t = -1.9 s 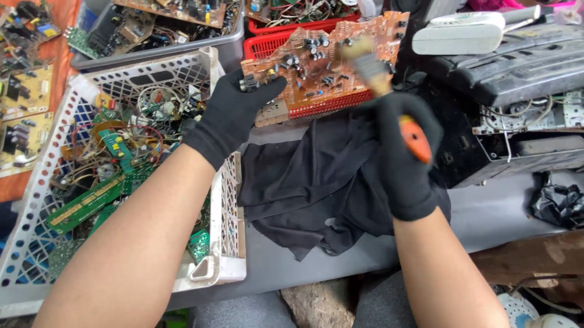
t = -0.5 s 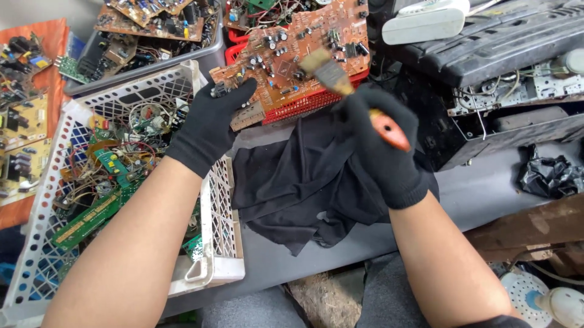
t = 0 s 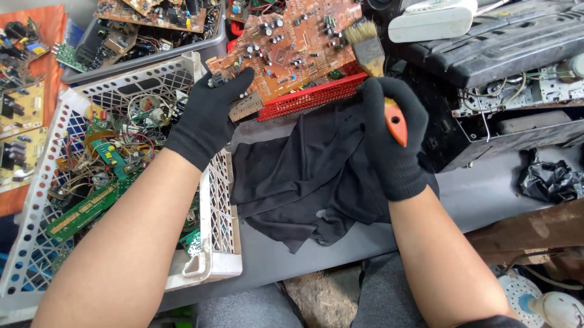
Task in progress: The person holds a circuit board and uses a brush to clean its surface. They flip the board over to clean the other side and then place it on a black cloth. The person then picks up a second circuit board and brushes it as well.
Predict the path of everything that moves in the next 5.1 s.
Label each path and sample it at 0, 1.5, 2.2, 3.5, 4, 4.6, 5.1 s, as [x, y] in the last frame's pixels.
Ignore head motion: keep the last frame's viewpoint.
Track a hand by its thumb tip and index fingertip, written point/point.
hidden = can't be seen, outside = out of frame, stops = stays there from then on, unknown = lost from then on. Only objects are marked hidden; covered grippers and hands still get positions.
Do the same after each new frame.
orange-brown circuit board: [290, 47] [280, 45] [294, 57] [305, 71] [299, 59] [297, 57] [296, 52]
orange-handled paintbrush: [381, 82] [320, 116] [332, 102] [289, 136] [323, 108] [364, 85] [371, 83]
left hand: [241, 119]/[246, 76] [249, 116]/[240, 68] [257, 82]/[255, 67] [253, 78]/[260, 71] [266, 83]/[259, 65] [258, 82]/[256, 70] [248, 98]/[258, 81]
right hand: [367, 87]/[361, 96] [319, 120]/[318, 126] [324, 106]/[317, 116] [278, 143]/[285, 139] [315, 111]/[311, 117] [356, 90]/[344, 99] [369, 83]/[356, 95]

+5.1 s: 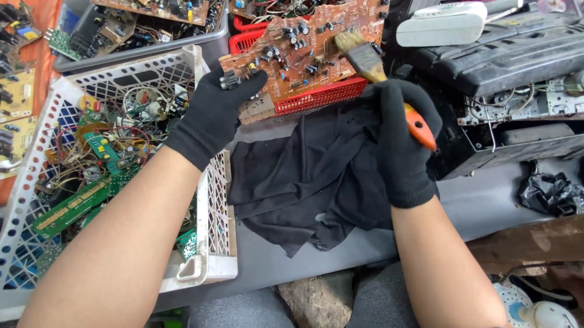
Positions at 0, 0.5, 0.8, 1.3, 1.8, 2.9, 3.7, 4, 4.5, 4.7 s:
orange-brown circuit board: [306, 51] [309, 54] [308, 54] [298, 47] [294, 45] [282, 42] [287, 50] [278, 44] stops
orange-handled paintbrush: [385, 89] [387, 89] [407, 83] [332, 117] [330, 119] [347, 105] [291, 140] [286, 133] [282, 137] [282, 141]
left hand: [253, 96]/[264, 80] [263, 83]/[262, 72] [264, 81]/[264, 68] [241, 104]/[255, 72] [236, 107]/[249, 65] [237, 61]/[246, 66] [243, 84]/[250, 61] [233, 58]/[247, 54] [233, 61]/[250, 65] [232, 59]/[242, 73]
right hand: [383, 89]/[369, 101] [382, 94]/[374, 96] [396, 86]/[381, 91] [326, 125]/[322, 128] [328, 120]/[324, 125] [334, 115]/[333, 117] [282, 150]/[277, 150] [282, 144]/[277, 144] [276, 151]/[270, 149] [275, 155]/[270, 155]

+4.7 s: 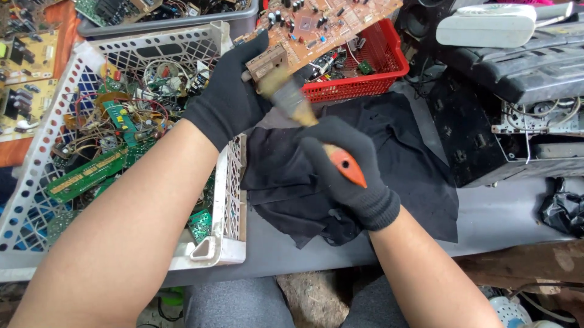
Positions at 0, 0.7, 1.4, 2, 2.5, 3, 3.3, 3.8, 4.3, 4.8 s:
orange-brown circuit board: [315, 26] [319, 28] [325, 32] [329, 34] [332, 37] [337, 47] [331, 39] [334, 44] [327, 40] [324, 41]
orange-handled paintbrush: [314, 128] [321, 126] [321, 134] [329, 130] [326, 132] [329, 135] [329, 128] [326, 131] [328, 122] [330, 119]
left hand: [264, 38]/[273, 53] [262, 37]/[287, 47] [270, 41]/[287, 38] [277, 46]/[297, 49] [279, 45]/[301, 51] [282, 50]/[291, 39] [281, 48]/[292, 43] [283, 49]/[290, 40] [278, 48]/[287, 39] [277, 47]/[283, 37]
right hand: [304, 142]/[299, 141] [320, 137]/[310, 112] [314, 141]/[303, 124] [319, 134]/[310, 119] [318, 139]/[308, 122] [322, 137]/[312, 125] [322, 132]/[312, 120] [320, 136]/[309, 126] [322, 128]/[313, 117] [328, 122]/[317, 113]

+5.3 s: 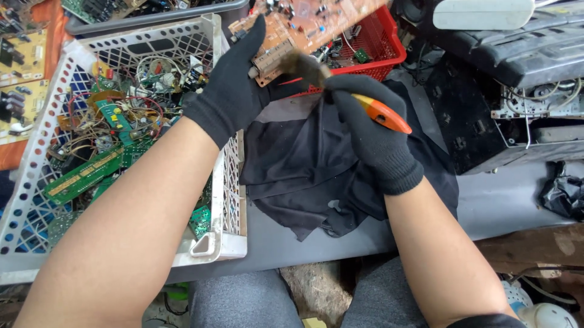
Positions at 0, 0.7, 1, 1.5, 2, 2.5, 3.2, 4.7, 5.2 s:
orange-brown circuit board: [310, 18] [307, 21] [303, 29] [288, 28] [260, 21] [252, 22] [255, 22] [263, 25] [264, 27]
orange-handled paintbrush: [343, 89] [322, 102] [323, 105] [332, 114] [321, 114] [315, 125] [309, 132] [310, 125] [307, 130]
left hand: [259, 34]/[287, 29] [253, 31]/[283, 36] [265, 37]/[274, 25] [272, 34]/[267, 58] [256, 42]/[242, 11] [254, 44]/[231, 1] [260, 48]/[233, 4] [268, 52]/[244, 2] [264, 56]/[247, 1]
right hand: [338, 94]/[330, 83] [318, 108]/[307, 97] [321, 115]/[312, 105] [332, 115]/[323, 106] [317, 121]/[308, 109] [311, 129]/[301, 119] [303, 140]/[294, 123] [307, 132]/[296, 119] [300, 135]/[291, 122]

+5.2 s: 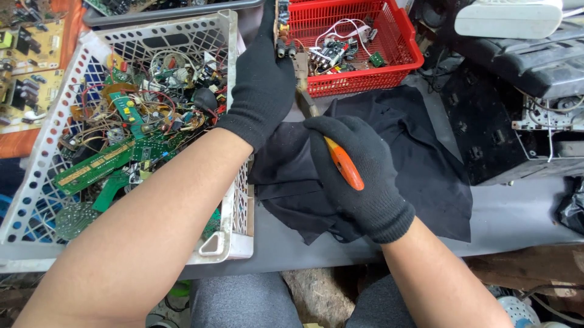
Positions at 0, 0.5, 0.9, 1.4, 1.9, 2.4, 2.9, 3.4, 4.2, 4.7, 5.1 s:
orange-brown circuit board: [283, 26] [288, 26] [286, 25] [282, 24] [283, 27] [287, 27] [285, 28] [288, 26] [327, 36] [360, 49] [357, 44]
orange-handled paintbrush: [324, 132] [320, 138] [316, 140] [318, 144] [321, 142] [318, 140] [323, 135] [320, 136] [393, 94] [400, 95] [394, 96]
left hand: [280, 55]/outside [282, 58]/outside [281, 55]/outside [280, 53]/outside [281, 54]/[270, 0] [283, 56]/[273, 1] [282, 53]/[271, 0] [285, 54]/outside [311, 54]/[313, 13] [326, 71]/[335, 50] [323, 64]/[332, 47]
right hand: [316, 136]/[308, 124] [312, 144]/[301, 130] [310, 145]/[300, 130] [310, 152]/[303, 138] [312, 147]/[305, 129] [310, 145]/[302, 130] [317, 138]/[308, 123] [313, 138]/[306, 124] [389, 86]/[381, 88] [397, 83]/[387, 82] [389, 84]/[382, 83]

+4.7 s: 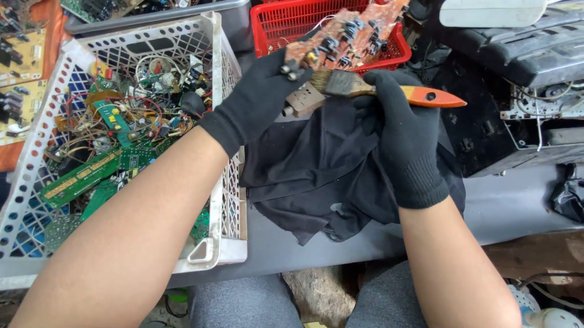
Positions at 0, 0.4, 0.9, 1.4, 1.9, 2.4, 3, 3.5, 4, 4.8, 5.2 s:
orange-brown circuit board: [341, 46] [337, 40] [339, 38] [339, 39] [343, 45] [333, 39] [329, 22] [320, 11] [316, 17] [308, 12] [306, 14]
orange-handled paintbrush: [383, 91] [378, 92] [369, 97] [378, 91] [383, 84] [411, 58] [406, 59] [391, 66] [425, 39] [387, 70] [378, 75]
left hand: [308, 69]/[317, 47] [305, 62]/[314, 45] [290, 81]/[301, 55] [288, 81]/[297, 56] [306, 62]/[313, 49] [291, 47]/[293, 44] [298, 36]/[292, 27] [274, 29]/[271, 10] [267, 43]/[267, 16] [258, 63]/[265, 30] [253, 68]/[263, 35]
right hand: [380, 79]/[371, 78] [372, 81]/[364, 79] [368, 90]/[361, 82] [374, 90]/[368, 80] [377, 86]/[374, 75] [402, 58]/[404, 40] [409, 57]/[410, 33] [395, 66]/[393, 48] [421, 49]/[424, 26] [386, 67]/[386, 55] [374, 75]/[377, 63]

